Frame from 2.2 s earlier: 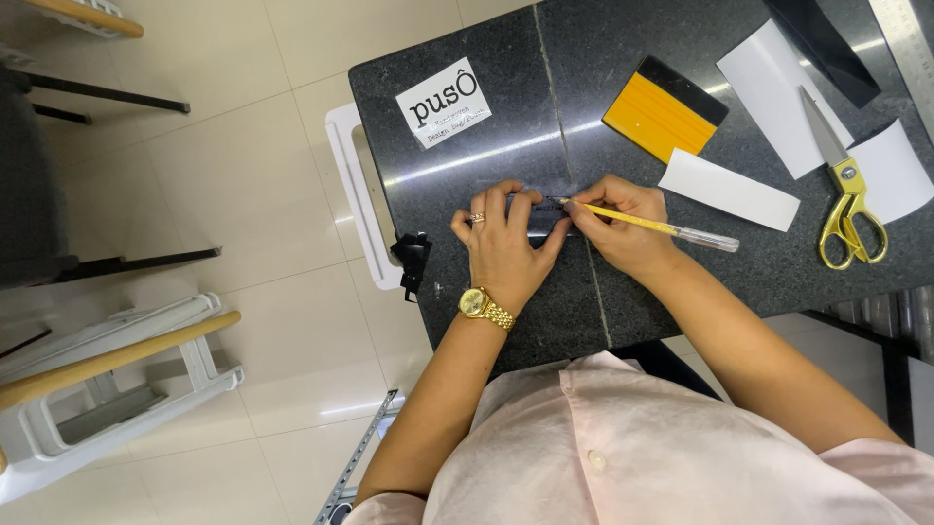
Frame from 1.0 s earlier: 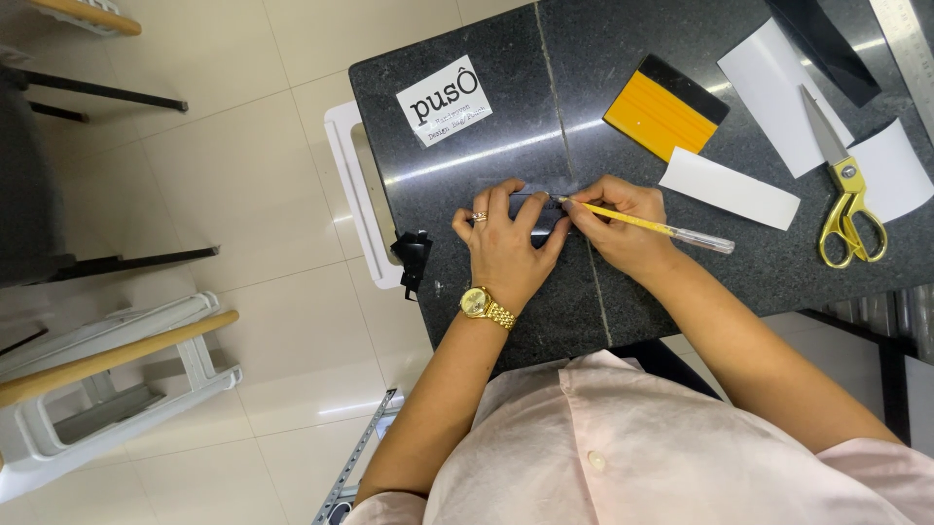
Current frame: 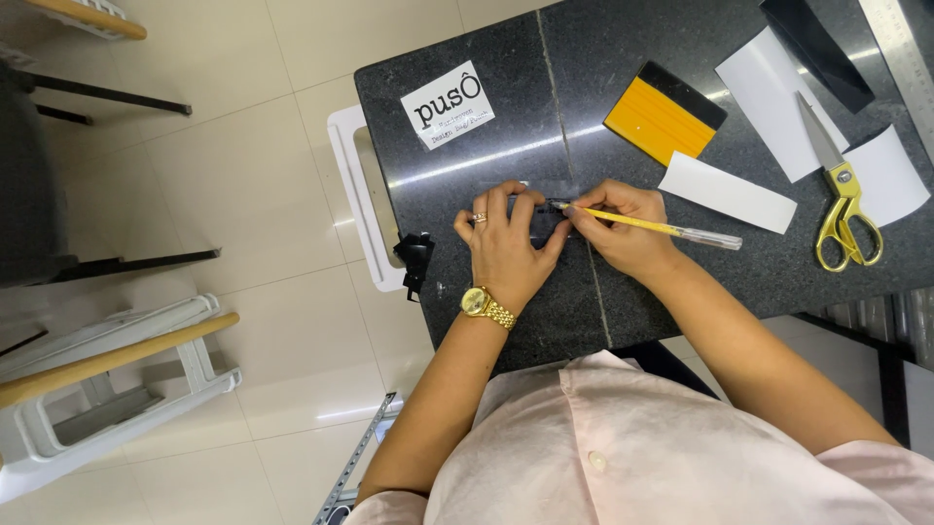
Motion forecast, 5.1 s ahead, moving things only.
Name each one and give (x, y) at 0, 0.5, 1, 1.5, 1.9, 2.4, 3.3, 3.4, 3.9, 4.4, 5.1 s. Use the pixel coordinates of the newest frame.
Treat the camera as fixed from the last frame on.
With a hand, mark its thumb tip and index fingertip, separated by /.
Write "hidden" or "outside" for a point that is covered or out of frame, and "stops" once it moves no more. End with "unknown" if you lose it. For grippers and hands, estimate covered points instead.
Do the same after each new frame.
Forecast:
yellow weeding pen with clear cap: (648, 225) (644, 228) (644, 227) (646, 224) (679, 190) (714, 207) (650, 236) (644, 241) (676, 228) (648, 224) (411, 190)
left hand: (561, 226)/(540, 207) (560, 225)/(542, 207) (560, 226)/(542, 206) (561, 225)/(543, 205) (564, 226)/(529, 196) (569, 230)/(534, 195) (569, 233)/(534, 196) (567, 235)/(533, 197) (442, 255)/(446, 239) (406, 254)/(399, 253) (403, 266)/(393, 263)
right hand: (573, 207)/(576, 203) (571, 204)/(573, 202) (571, 205)/(573, 203) (571, 205)/(572, 202) (595, 187)/(599, 182) (627, 195)/(634, 183) (596, 195)/(588, 187) (601, 201)/(593, 192) (633, 191)/(611, 182) (609, 195)/(584, 178) (397, 238)/(393, 230)

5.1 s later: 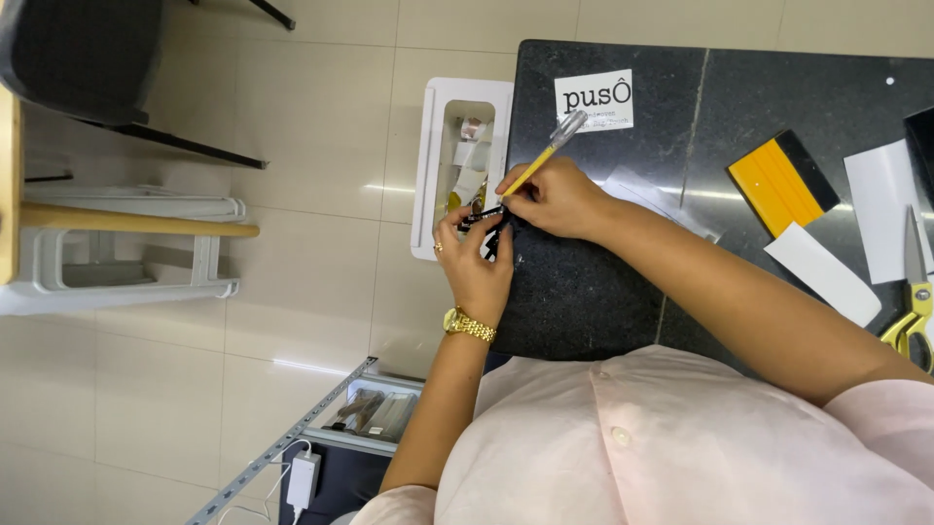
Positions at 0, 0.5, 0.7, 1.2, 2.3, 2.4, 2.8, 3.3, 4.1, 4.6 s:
yellow weeding pen with clear cap: (539, 162) (536, 210) (618, 252) (797, 311) (771, 299) (771, 299) (769, 300) (773, 295) (808, 290) (774, 298)
clear film with black lettering: (657, 204) (657, 204) (657, 204) (677, 220) (667, 211) (666, 210) (665, 210) (668, 209) (678, 211) (687, 213)
left hand: (504, 226)/(499, 219) (505, 226)/(495, 223) (510, 231)/(499, 233) (688, 258)/(681, 210) (696, 256)/(700, 230) (694, 256)/(701, 229) (693, 258)/(700, 230) (694, 256)/(703, 226) (702, 257)/(692, 201) (706, 258)/(701, 205)
right hand: (507, 200)/(504, 192) (510, 223)/(514, 224) (560, 255)/(564, 260) (733, 260)/(740, 251) (714, 240)/(718, 248) (714, 240)/(718, 250) (713, 242)/(718, 250) (715, 239)/(719, 243) (748, 234)/(753, 225) (737, 243)/(744, 235)

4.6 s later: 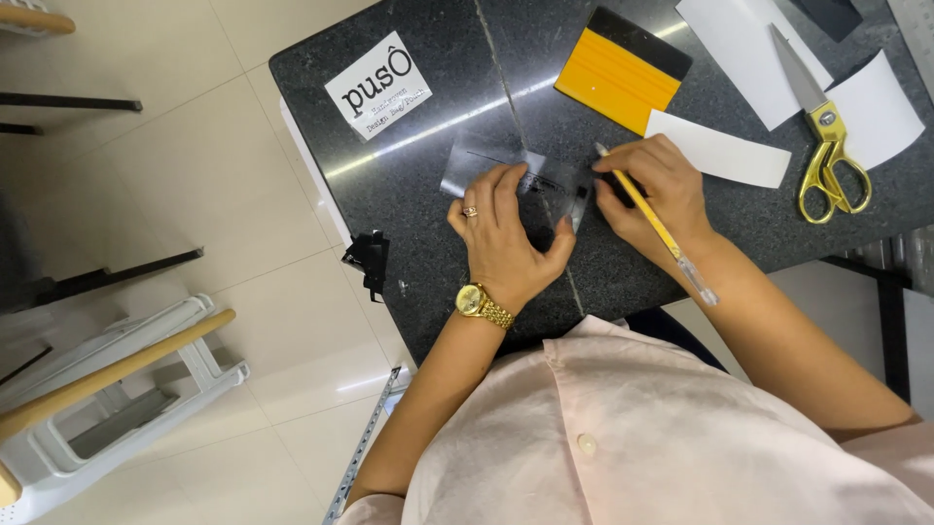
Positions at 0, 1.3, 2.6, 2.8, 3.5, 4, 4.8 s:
yellow weeding pen with clear cap: (655, 222) (665, 244) (660, 246) (660, 245) (652, 256) (636, 273) (650, 160)
clear film with black lettering: (518, 182) (515, 180) (516, 180) (516, 180) (524, 174) (537, 168) (538, 172)
left hand: (565, 217)/(527, 168) (566, 216)/(537, 170) (566, 218)/(538, 176) (566, 218)/(544, 184) (555, 225)/(551, 165) (543, 254)/(562, 229) (547, 267)/(562, 237)
right hand: (597, 176)/(596, 168) (575, 204)/(583, 216) (575, 204)/(580, 216) (572, 205)/(579, 215) (580, 210)/(573, 213) (574, 219)/(573, 223) (562, 186)/(553, 180)

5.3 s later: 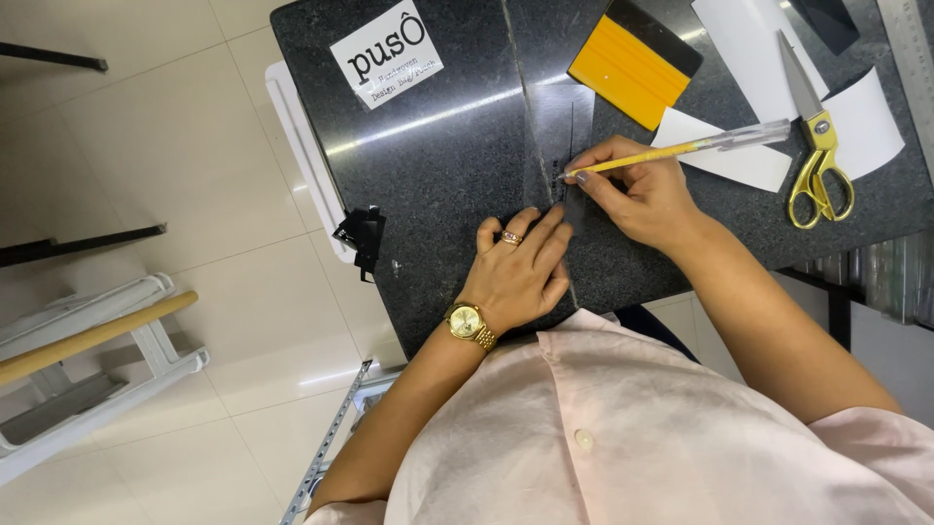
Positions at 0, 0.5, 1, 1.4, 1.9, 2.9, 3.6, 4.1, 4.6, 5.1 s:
yellow weeding pen with clear cap: (671, 150) (649, 127) (651, 135) (650, 137) (654, 136) (706, 162) (696, 246) (679, 247) (672, 245) (669, 247)
left hand: (556, 260)/(570, 227) (563, 266)/(573, 228) (568, 269)/(568, 233) (569, 268)/(567, 233) (569, 268)/(570, 235) (531, 219)/(539, 178) (583, 216)/(563, 162) (592, 218)/(559, 149) stops
right hand: (577, 173)/(574, 167) (575, 183)/(574, 183) (576, 189)/(573, 189) (575, 191)/(573, 192) (572, 191)/(568, 185) (609, 154)/(615, 135) (622, 195)/(615, 191) (608, 205)/(609, 210) (609, 198)/(608, 202) (607, 197)/(606, 202)

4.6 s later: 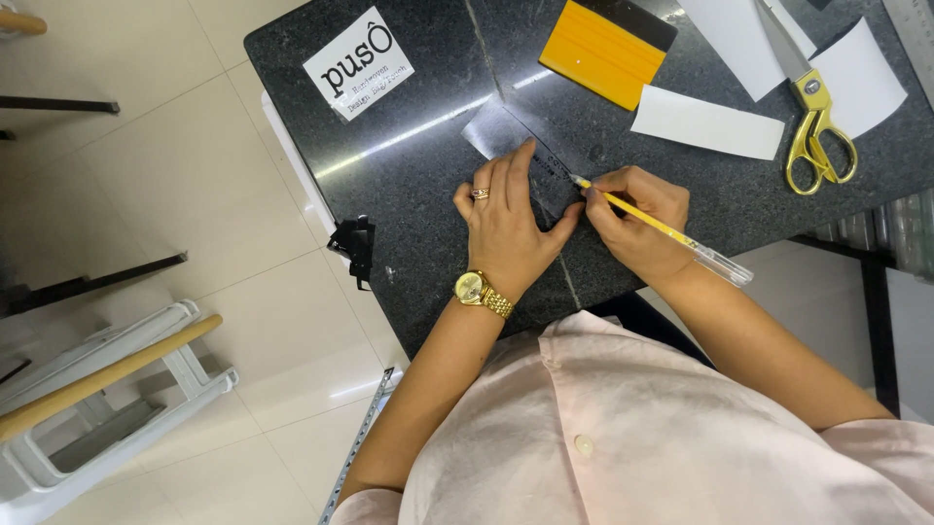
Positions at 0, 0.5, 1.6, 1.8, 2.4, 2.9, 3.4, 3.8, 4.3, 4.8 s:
yellow weeding pen with clear cap: (660, 226) (657, 228) (658, 227) (657, 224) (657, 224) (657, 224) (655, 224) (655, 223) (652, 224) (679, 204)
right hand: (591, 184)/(591, 189) (590, 184)/(589, 189) (590, 184)/(589, 186) (590, 182)/(591, 182) (590, 183)/(591, 183) (590, 183)/(590, 181) (587, 183)/(588, 183) (589, 181)/(589, 181) (588, 181)/(589, 181) (617, 158)/(606, 149)

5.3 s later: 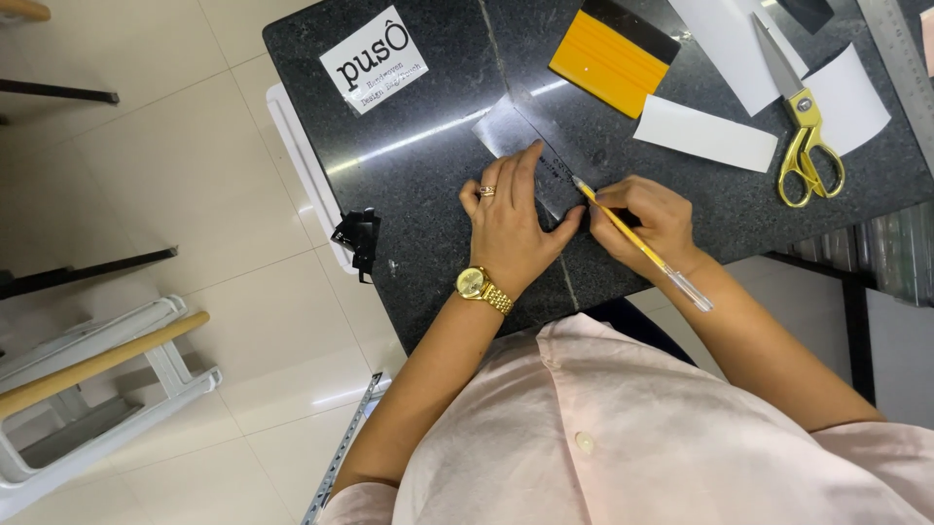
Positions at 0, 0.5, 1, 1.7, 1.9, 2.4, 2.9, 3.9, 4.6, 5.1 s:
yellow weeding pen with clear cap: (641, 242) (640, 240) (639, 239) (640, 234) (646, 235) (491, 285) (463, 282) (655, 237) (677, 192) (358, 159)
clear film with black lettering: (534, 159) (534, 158) (533, 159) (534, 159) (534, 159) (543, 156) (535, 156) (534, 158) (528, 156) (513, 151)
left hand: (577, 211)/(540, 145) (578, 210)/(539, 146) (578, 211)/(539, 146) (576, 210)/(539, 146) (576, 211)/(539, 147) (584, 214)/(540, 146) (578, 205)/(538, 151) (577, 211)/(541, 151) (576, 216)/(540, 151) (446, 215)/(500, 197)
right hand: (588, 200)/(589, 201) (590, 198)/(591, 202) (588, 197)/(592, 200) (594, 194)/(595, 194) (599, 194)/(601, 194) (448, 264)/(444, 264) (399, 301)/(425, 298) (592, 198)/(594, 200) (587, 189)/(595, 182) (341, 219)/(340, 216)

